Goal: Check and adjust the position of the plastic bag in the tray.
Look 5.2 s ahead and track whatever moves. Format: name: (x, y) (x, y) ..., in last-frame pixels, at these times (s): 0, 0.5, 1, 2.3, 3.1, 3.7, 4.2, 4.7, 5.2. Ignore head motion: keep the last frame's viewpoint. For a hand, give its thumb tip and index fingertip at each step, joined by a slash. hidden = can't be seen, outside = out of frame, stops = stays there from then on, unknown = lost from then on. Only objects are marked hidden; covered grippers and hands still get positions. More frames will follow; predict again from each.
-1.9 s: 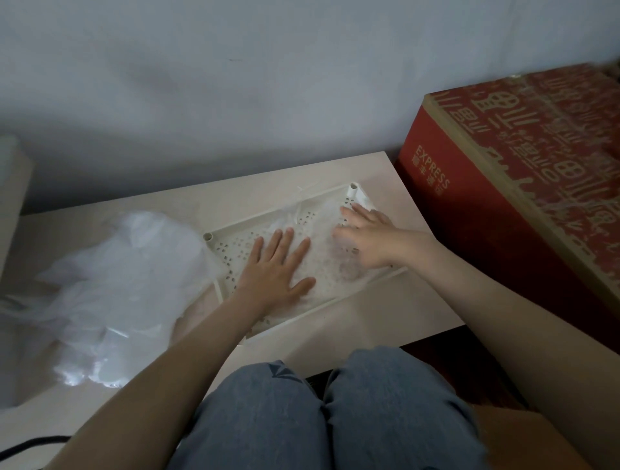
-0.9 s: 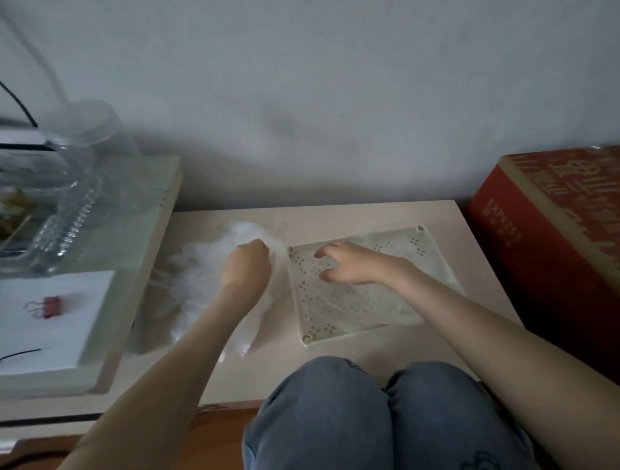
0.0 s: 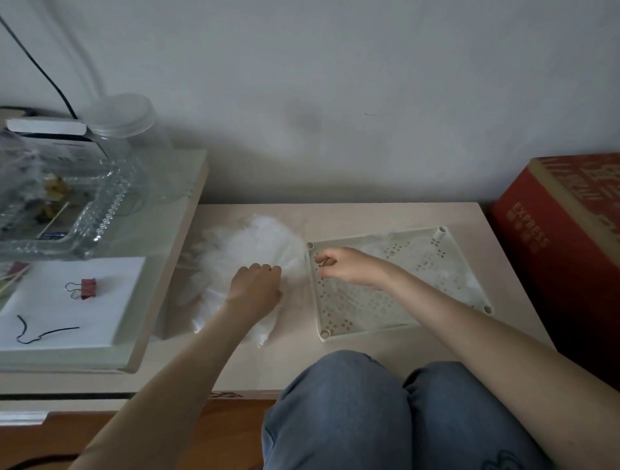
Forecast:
clear plastic glove: hidden (258, 267) (276, 239) (380, 257) (392, 243) (395, 244) (403, 265) (395, 274) (397, 280)
left hand: (279, 282)/(274, 272) (278, 270)/(259, 274) (267, 210)/(267, 231) (338, 216)/(349, 228) (358, 243)/(361, 253) (341, 214)/(362, 240) (353, 248)/(364, 256) (344, 268)/(358, 265) (342, 265)/(336, 259)
right hand: (317, 270)/(314, 260) (317, 272)/(314, 248) (300, 252)/(314, 224) (386, 246)/(376, 244) (405, 239)/(395, 229) (420, 238)/(416, 236) (421, 247)/(402, 246) (406, 274)/(390, 264) (428, 297)/(421, 294)

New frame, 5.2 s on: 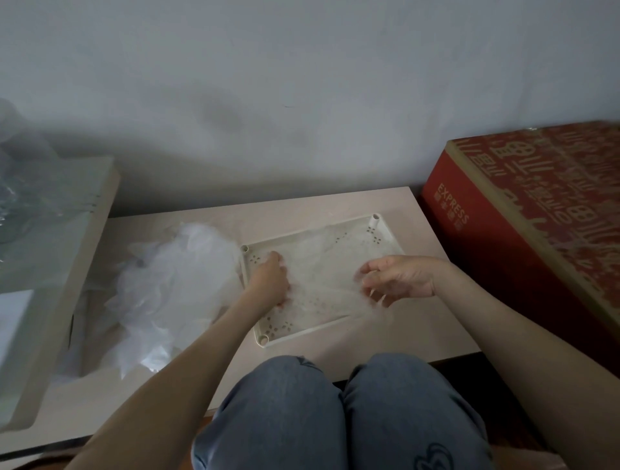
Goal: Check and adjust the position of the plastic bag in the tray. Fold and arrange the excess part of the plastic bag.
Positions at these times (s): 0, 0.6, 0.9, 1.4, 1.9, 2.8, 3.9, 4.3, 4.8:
clear plastic glove: (329, 274) (333, 275) (338, 273) (337, 276) (336, 274) (334, 278) (318, 284) (318, 284) hidden
clear plastic glove: hidden hidden hidden hidden hidden hidden hidden (186, 274) (268, 213)
left hand: (278, 265)/(274, 259) (279, 272)/(302, 239) (324, 291)/(324, 259) (325, 293)/(321, 258) (323, 294)/(318, 256) (319, 291)/(321, 258) (215, 286)/(198, 273) (181, 251)/(182, 270) (247, 214)/(251, 204)
right hand: (361, 286)/(356, 284) (363, 282)/(347, 260) (367, 278)/(358, 266) (343, 259)/(339, 228) (359, 259)/(362, 243) (349, 306)/(338, 261) (256, 282)/(244, 256) (243, 272)/(240, 256) (290, 215)/(272, 213)

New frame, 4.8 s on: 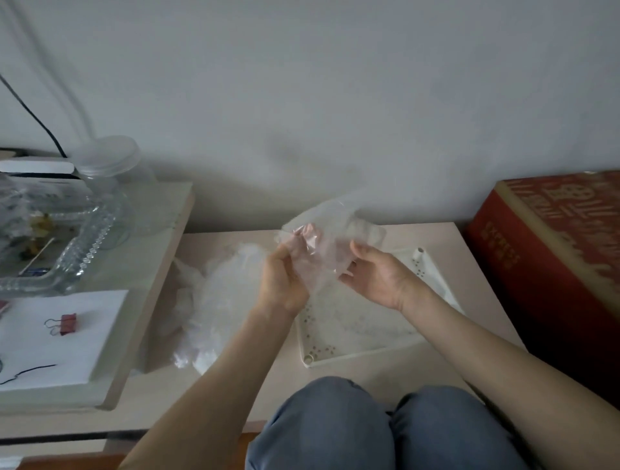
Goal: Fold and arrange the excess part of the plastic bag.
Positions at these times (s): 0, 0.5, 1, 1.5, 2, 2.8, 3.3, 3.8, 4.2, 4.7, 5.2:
clear plastic glove: (327, 240) (374, 295) (375, 295) (377, 303) (386, 299) (386, 301) (387, 301) (388, 301) stops
left hand: (308, 239)/(313, 231) (342, 272)/(346, 285) (339, 290)/(337, 292) (365, 304)/(374, 277) (376, 324)/(371, 285) (376, 329)/(371, 286) stops
right hand: (350, 243)/(329, 240) (389, 277)/(389, 281) (393, 288)/(388, 272) (386, 290)/(386, 279) (423, 281)/(422, 271) (387, 285)/(391, 273) (405, 281)/(409, 260) (410, 284)/(409, 283) (420, 279)/(435, 280) (410, 302)/(424, 310) (425, 310)/(433, 317)

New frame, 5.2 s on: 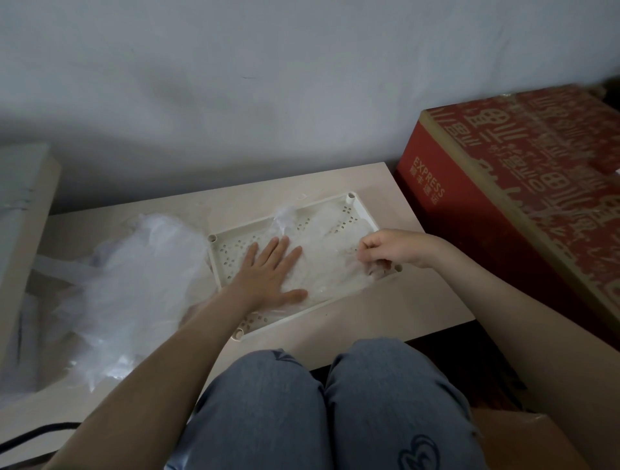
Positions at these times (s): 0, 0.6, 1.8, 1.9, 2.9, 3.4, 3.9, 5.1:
clear plastic glove: (318, 258) (317, 259) (305, 262) (308, 262) (289, 277) (289, 277) (289, 277) hidden
clear plastic glove: hidden hidden hidden hidden hidden (137, 283) (200, 195) (308, 261)
left hand: (308, 291)/(299, 242) (308, 293)/(299, 242) (286, 294)/(287, 259) (284, 292)/(286, 256) (208, 267)/(169, 243) (152, 263)/(150, 278) (181, 185)/(193, 162) (267, 249)/(265, 256)
right hand: (357, 259)/(365, 264) (364, 267)/(367, 257) (352, 272)/(356, 269) (358, 280)/(358, 272) (319, 245)/(309, 246) (254, 249)/(248, 252) (229, 197)/(209, 216) (337, 249)/(350, 239)

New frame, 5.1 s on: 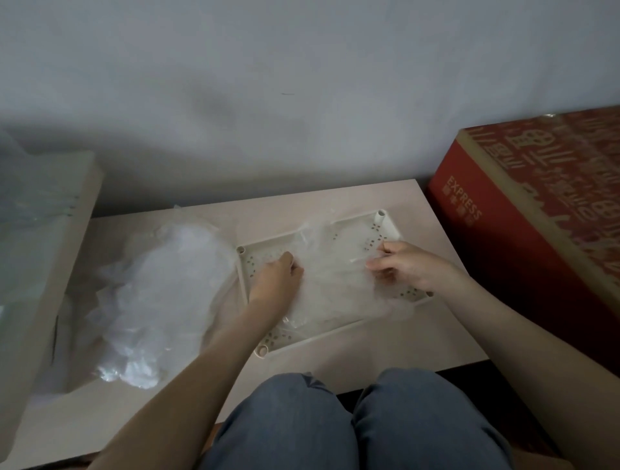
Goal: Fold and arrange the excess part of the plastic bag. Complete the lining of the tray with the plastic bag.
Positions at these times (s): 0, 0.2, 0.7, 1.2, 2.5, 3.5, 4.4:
left hand: (295, 264)/(292, 271) (289, 264)/(285, 268) (294, 272)/(328, 243) (325, 287)/(312, 250) (323, 291)/(321, 250) (326, 291)/(326, 255) (327, 292)/(326, 254)
right hand: (366, 268)/(380, 259) (363, 251)/(367, 256) (354, 234)/(341, 226) (346, 231)/(337, 226) (362, 228)/(361, 208) (355, 253)/(349, 261) (354, 269)/(348, 254)

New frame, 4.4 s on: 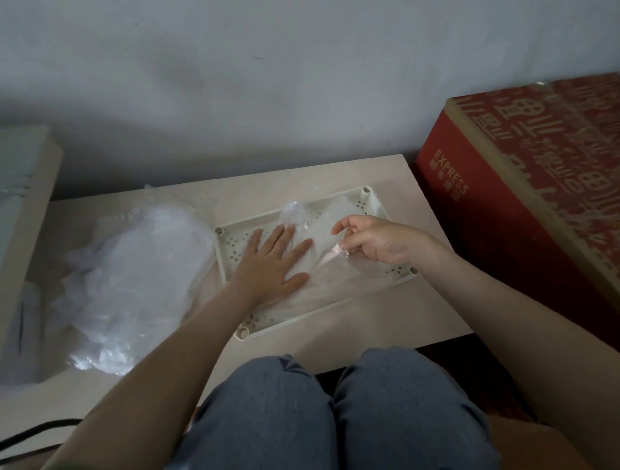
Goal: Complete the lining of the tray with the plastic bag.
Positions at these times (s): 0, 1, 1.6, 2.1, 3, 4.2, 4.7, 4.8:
clear plastic glove: (325, 260) (324, 261) (325, 260) (320, 259) (323, 258) (302, 269) stops
left hand: (309, 271)/(309, 233) (307, 272)/(306, 236) (307, 271)/(308, 233) (306, 271)/(306, 230) (313, 273)/(304, 238) (211, 252)/(190, 238) (165, 275)/(167, 278) (155, 277)/(163, 277)
right hand: (337, 247)/(331, 233) (375, 260)/(369, 247) (360, 240)/(344, 242) (330, 251)/(325, 219) (348, 244)/(360, 217) (316, 245)/(309, 220) (260, 265)/(254, 246) (256, 263)/(249, 245)

